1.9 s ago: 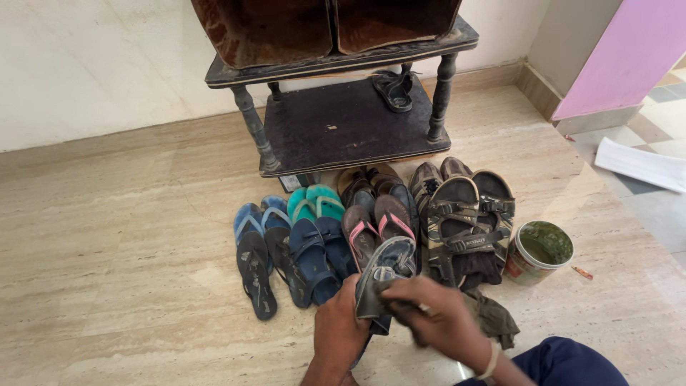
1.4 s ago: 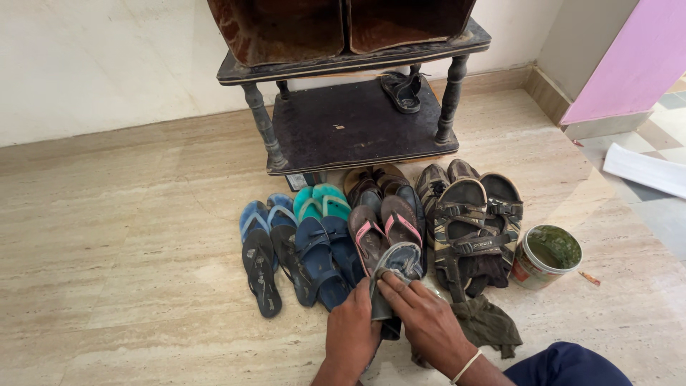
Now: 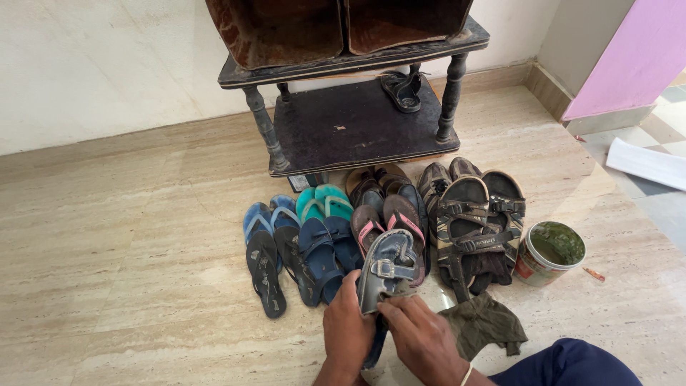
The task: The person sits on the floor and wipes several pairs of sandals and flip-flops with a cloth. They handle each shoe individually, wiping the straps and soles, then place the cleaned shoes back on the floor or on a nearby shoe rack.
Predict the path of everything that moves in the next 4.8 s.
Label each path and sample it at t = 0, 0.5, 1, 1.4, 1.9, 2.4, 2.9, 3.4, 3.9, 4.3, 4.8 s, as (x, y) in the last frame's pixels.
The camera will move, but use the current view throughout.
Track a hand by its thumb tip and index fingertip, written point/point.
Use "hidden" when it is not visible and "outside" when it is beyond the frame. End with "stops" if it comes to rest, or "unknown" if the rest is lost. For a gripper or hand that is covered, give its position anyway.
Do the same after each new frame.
navy sandal with two buckles: (386, 284) (394, 292) (393, 282) (391, 279) (396, 276) (387, 275) (381, 290) (381, 280) (369, 267) (380, 308) (306, 302)
olive green cloth: (477, 325) (481, 325) (484, 324) (483, 323) (483, 325) (486, 322) (439, 319) (473, 323) (499, 327) (489, 361) outside
left hand: (372, 306)/(355, 270) (387, 324)/(373, 272) (373, 307)/(369, 272) (372, 307)/(366, 273) (372, 301)/(366, 276) (364, 300)/(351, 273) (359, 307)/(373, 276) (354, 298)/(344, 261) (362, 294)/(346, 265) (353, 340)/(347, 305) outside/(245, 345)
right hand: (390, 321)/(382, 303) (403, 308)/(388, 291) (401, 315)/(384, 299) (399, 319)/(384, 301) (386, 317)/(378, 297) (397, 321)/(387, 311) (432, 301)/(428, 291) (478, 271)/(479, 294) (393, 307)/(414, 305) (381, 372)/(372, 340) outside/(310, 374)

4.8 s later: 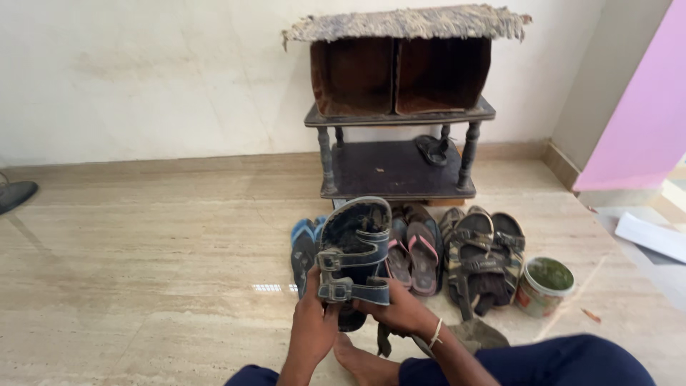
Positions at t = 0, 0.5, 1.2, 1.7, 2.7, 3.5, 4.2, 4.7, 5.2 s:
navy sandal with two buckles: (354, 263) (323, 275) (328, 293) (333, 299) (324, 294) stops
navy sandal with a loose strap: (432, 149) (432, 149) (432, 149) (432, 149) (432, 149) (431, 145) (405, 191) (411, 265) (425, 273)
olive green cloth: (463, 339) (435, 321) (439, 310) (432, 292) (401, 237) (421, 231) (425, 289) (460, 308) (434, 354)
left hand: (337, 298)/(321, 260) (307, 297)/(299, 267) (322, 304)/(308, 286) (323, 281)/(311, 263) (403, 236)/(402, 230) (413, 220)/(417, 225) (392, 254)/(408, 263) (416, 295)/(419, 284) (431, 305)/(437, 291)
right hand: (356, 305)/(357, 294) (332, 297)/(334, 272) (336, 287)/(340, 276) (340, 269)/(344, 254) (429, 159)/(435, 145) (425, 174)/(423, 165) (420, 222)/(411, 205) (431, 341)/(418, 331) (445, 343)/(464, 287)

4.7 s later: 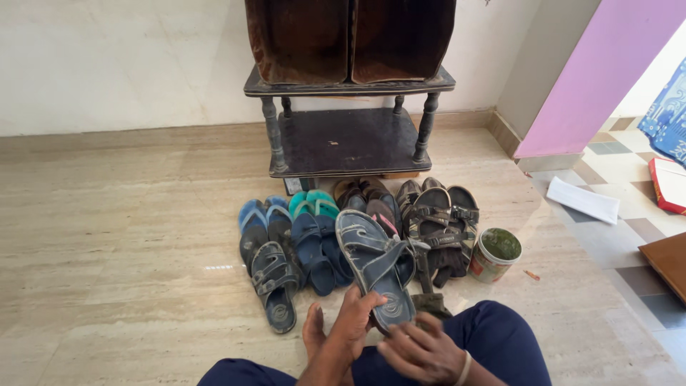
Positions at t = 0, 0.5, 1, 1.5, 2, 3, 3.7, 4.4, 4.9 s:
navy sandal with a loose strap: (376, 266) (395, 278) (365, 259) (358, 250) (379, 269) (363, 253) (354, 240) (383, 258) (349, 242)
olive green cloth: (427, 308) (406, 366) (446, 285) (435, 278) (405, 329) (405, 277) (408, 292) (412, 276) (397, 287)
left hand: (381, 297)/(383, 284) (404, 318)/(408, 298) (352, 276)/(366, 276) (347, 275)/(365, 261) (352, 299)/(370, 281) (364, 274)/(357, 258) (336, 271)/(370, 269) (368, 280)/(380, 266) (336, 274)/(367, 269)
right hand: (400, 348)/(388, 341) (415, 350)/(432, 287) (461, 275)/(456, 262) (459, 262)/(453, 258) (390, 301)/(387, 281) (418, 284)/(404, 273) (365, 304)/(360, 283) (390, 285)/(380, 251) (373, 304)/(359, 279)

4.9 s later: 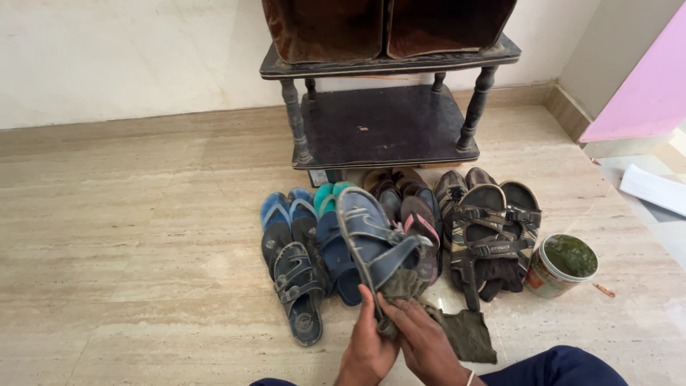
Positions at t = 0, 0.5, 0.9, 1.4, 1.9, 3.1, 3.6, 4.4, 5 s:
navy sandal with a loose strap: (375, 252) (374, 250) (403, 262) (383, 257) (383, 263) (393, 288) (396, 295) (392, 302) (389, 297)
olive green cloth: (434, 311) (436, 315) (459, 318) (441, 313) (432, 305) (420, 299) (421, 320) (410, 300) (417, 298)
left hand: (360, 290)/(396, 285) (358, 285)/(392, 280) (386, 299)/(397, 274) (372, 292)/(378, 266) (407, 310)/(375, 268) (417, 332)/(401, 298) (418, 343)/(400, 290) (410, 327)/(394, 282) (402, 331)/(390, 281)
right hand: (403, 329)/(387, 299) (402, 322)/(394, 293) (424, 315)/(418, 285) (410, 325)/(399, 302) (434, 312)/(430, 291) (425, 308)/(424, 289) (414, 321)/(412, 295) (407, 326)/(403, 306) (413, 321)/(401, 302)

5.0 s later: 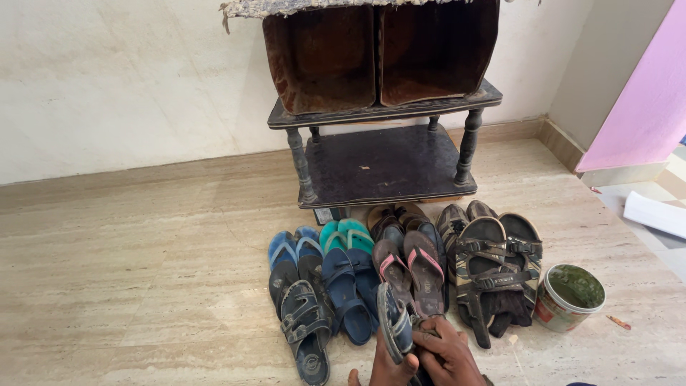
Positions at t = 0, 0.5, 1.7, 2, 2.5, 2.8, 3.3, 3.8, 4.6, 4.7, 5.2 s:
navy sandal with a loose strap: (398, 329) (393, 328) (391, 328) (401, 337) (397, 335) (393, 333) (398, 338) (388, 333) (382, 335) (386, 337) (429, 373)
olive green cloth: (426, 330) (420, 327) (441, 343) (445, 351) (462, 368) (462, 367) (464, 372) (459, 364) (520, 346) (524, 346) (458, 341)
left hand: (411, 363)/(399, 313) (393, 340)/(397, 318) (397, 358)/(399, 316) (413, 368)/(397, 309) (394, 360)/(401, 311) (390, 359)/(406, 313) (405, 372)/(398, 305) (377, 353)/(399, 305) (371, 343)/(380, 298) (378, 348)/(387, 300) outside/(441, 330)
right hand: (423, 354)/(410, 334) (422, 359)/(403, 339) (411, 381)/(404, 331) (414, 385)/(411, 337) outside/(399, 347) (413, 385)/(398, 348) outside/(401, 335) (402, 379)/(393, 356) (558, 324)/(548, 299) (560, 318)/(555, 299) (462, 347)/(466, 330)

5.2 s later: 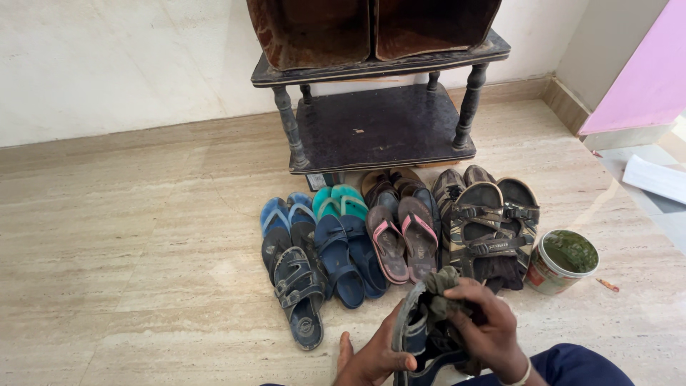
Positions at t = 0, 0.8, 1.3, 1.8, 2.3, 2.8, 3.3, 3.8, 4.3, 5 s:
navy sandal with a loose strap: (414, 338) (410, 329) (408, 330) (419, 336) (427, 346) (424, 340) (387, 318) (398, 325) (405, 334) (411, 334)
olive green cloth: (445, 305) (433, 299) (434, 300) (440, 308) (442, 302) (456, 293) (453, 306) (424, 288) (432, 304) (448, 284)
left hand: (408, 363)/(428, 294) (403, 350)/(409, 280) (401, 348)/(409, 282) (408, 348)/(420, 292) (410, 346)/(433, 315) (408, 339)/(428, 316) (347, 294)/(407, 286) (367, 308)/(398, 297) (376, 313)/(395, 309) (372, 310)/(413, 315)
right hand: (449, 311)/(453, 294) (429, 321)/(426, 302) (433, 312)/(425, 302) (439, 305)/(445, 289) (428, 325)/(440, 313) (446, 290)/(462, 285) (455, 288)/(465, 280) (422, 311)/(421, 290) (428, 314)/(424, 299) (445, 299)/(426, 272)

